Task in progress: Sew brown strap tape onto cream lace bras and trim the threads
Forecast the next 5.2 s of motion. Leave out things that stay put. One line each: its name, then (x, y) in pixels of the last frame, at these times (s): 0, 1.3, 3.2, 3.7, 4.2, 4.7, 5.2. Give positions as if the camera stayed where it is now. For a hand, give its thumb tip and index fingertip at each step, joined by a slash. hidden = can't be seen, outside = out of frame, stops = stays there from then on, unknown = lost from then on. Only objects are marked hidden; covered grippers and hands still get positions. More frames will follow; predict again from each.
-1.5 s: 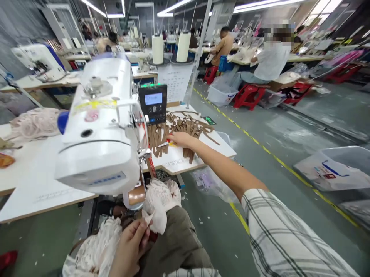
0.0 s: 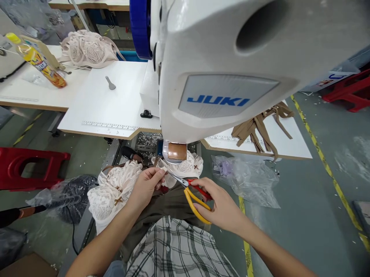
red and yellow scissors: (192, 192) hidden hidden hidden hidden (227, 104) (227, 104)
cream lace bra with brown straps: (170, 177) (173, 178) (170, 160) (171, 159) (172, 158) (177, 156) (177, 158)
left hand: (165, 170)/(164, 179) (180, 181)/(177, 191) (178, 170)/(176, 149) (178, 169)/(175, 149) (177, 169)/(177, 149) (177, 167)/(170, 145) (177, 166)/(162, 141)
right hand: (195, 202)/(190, 186) (185, 184)/(176, 177) unknown

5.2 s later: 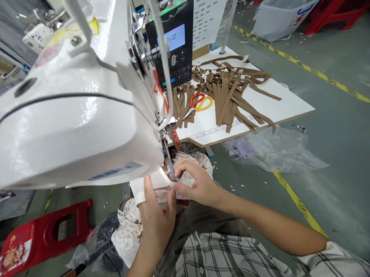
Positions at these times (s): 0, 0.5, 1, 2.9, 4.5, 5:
cream lace bra with brown straps: (163, 185) (164, 187) (202, 202) hidden outside (255, 250)
left hand: (170, 191)/(146, 174) (176, 197)/(152, 179) (187, 224)/(186, 200) unknown
right hand: (173, 184)/(177, 179) (175, 191)/(177, 181) (199, 204)/(207, 213) unknown

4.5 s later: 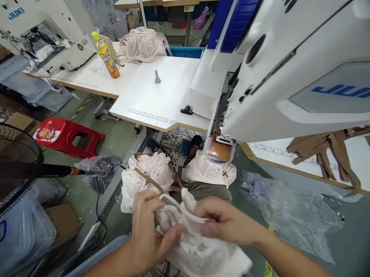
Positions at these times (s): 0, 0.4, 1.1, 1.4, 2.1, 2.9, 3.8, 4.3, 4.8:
cream lace bra with brown straps: (195, 242) (283, 249) (222, 188) (236, 184) (228, 194) (233, 204) (233, 195) (239, 193) (234, 191)
left hand: (184, 228)/(177, 211) (266, 218)/(246, 222) (186, 167)/(182, 168) (206, 164)/(207, 164) (225, 178)/(219, 183) (215, 178)/(217, 183) (220, 174)/(223, 176) (229, 179)/(237, 180) (227, 175)/(226, 178)
right hand: (204, 234)/(199, 232) (300, 245)/(273, 231) outside (279, 178)/(275, 184) (232, 184)/(229, 186) (225, 192)/(220, 196) (231, 179)/(225, 180) (239, 179)/(242, 189) (234, 181)/(230, 183)

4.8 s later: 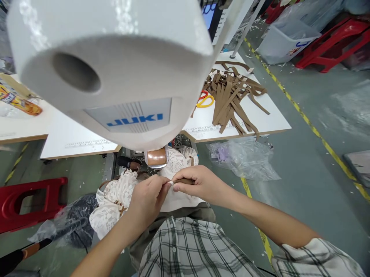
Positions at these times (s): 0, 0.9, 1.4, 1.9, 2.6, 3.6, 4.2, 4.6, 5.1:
cream lace bra with brown straps: (178, 196) (169, 183) (168, 178) (175, 169) (175, 168) (161, 214) (172, 194) (171, 196) (178, 187)
left hand: (168, 184)/(170, 186) (145, 171)/(152, 160) (149, 170)/(157, 159) (153, 166)/(157, 154) (151, 166)/(155, 156) (141, 186)/(145, 197) (140, 180)/(144, 184) (145, 181)/(151, 184) (156, 174)/(155, 184)
right hand: (174, 187)/(174, 190) (162, 159)/(156, 152) (168, 160)/(163, 149) (166, 146)/(156, 141) (166, 148)/(157, 136) (153, 208)/(154, 207) (144, 187)/(144, 186) (152, 179)/(148, 174) (189, 133)/(179, 128)

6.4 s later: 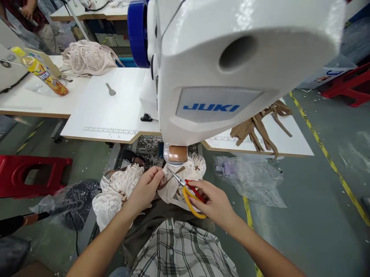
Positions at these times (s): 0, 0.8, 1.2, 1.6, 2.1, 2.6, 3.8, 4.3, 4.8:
red and yellow scissors: (190, 193) (181, 188) (189, 188) (216, 136) hidden hidden hidden hidden hidden
cream lace bra with brown straps: (175, 190) (171, 189) (175, 189) (184, 189) (191, 195) (195, 171) (193, 164) (189, 165) (188, 164)
left hand: (163, 171)/(164, 180) (164, 169)/(165, 177) (161, 167)/(162, 174) (156, 166)/(160, 163) (188, 186)/(182, 192) (177, 164)/(178, 157) (173, 158)/(174, 153) (169, 157)/(170, 152) (166, 155)/(167, 151)
right hand: (190, 196)/(187, 185) (181, 194)/(179, 180) (191, 191)/(187, 180) (218, 137)/(218, 131) (187, 212)/(174, 182) (189, 142)/(192, 144) unknown

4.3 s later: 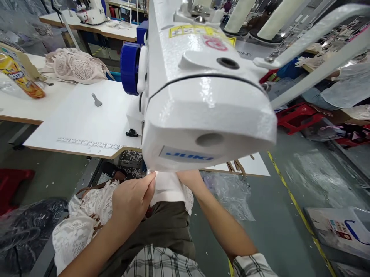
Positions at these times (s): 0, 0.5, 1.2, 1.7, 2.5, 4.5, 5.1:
cream lace bra with brown straps: (172, 189) (171, 189) (162, 210) (160, 234) (190, 245) (182, 217) (181, 222)
left hand: (152, 181)/(154, 175) (150, 179)/(152, 174) (144, 190)/(149, 185) (142, 210)/(151, 192) (166, 243)/(165, 220) (114, 155)/(113, 152) (83, 159)/(91, 162)

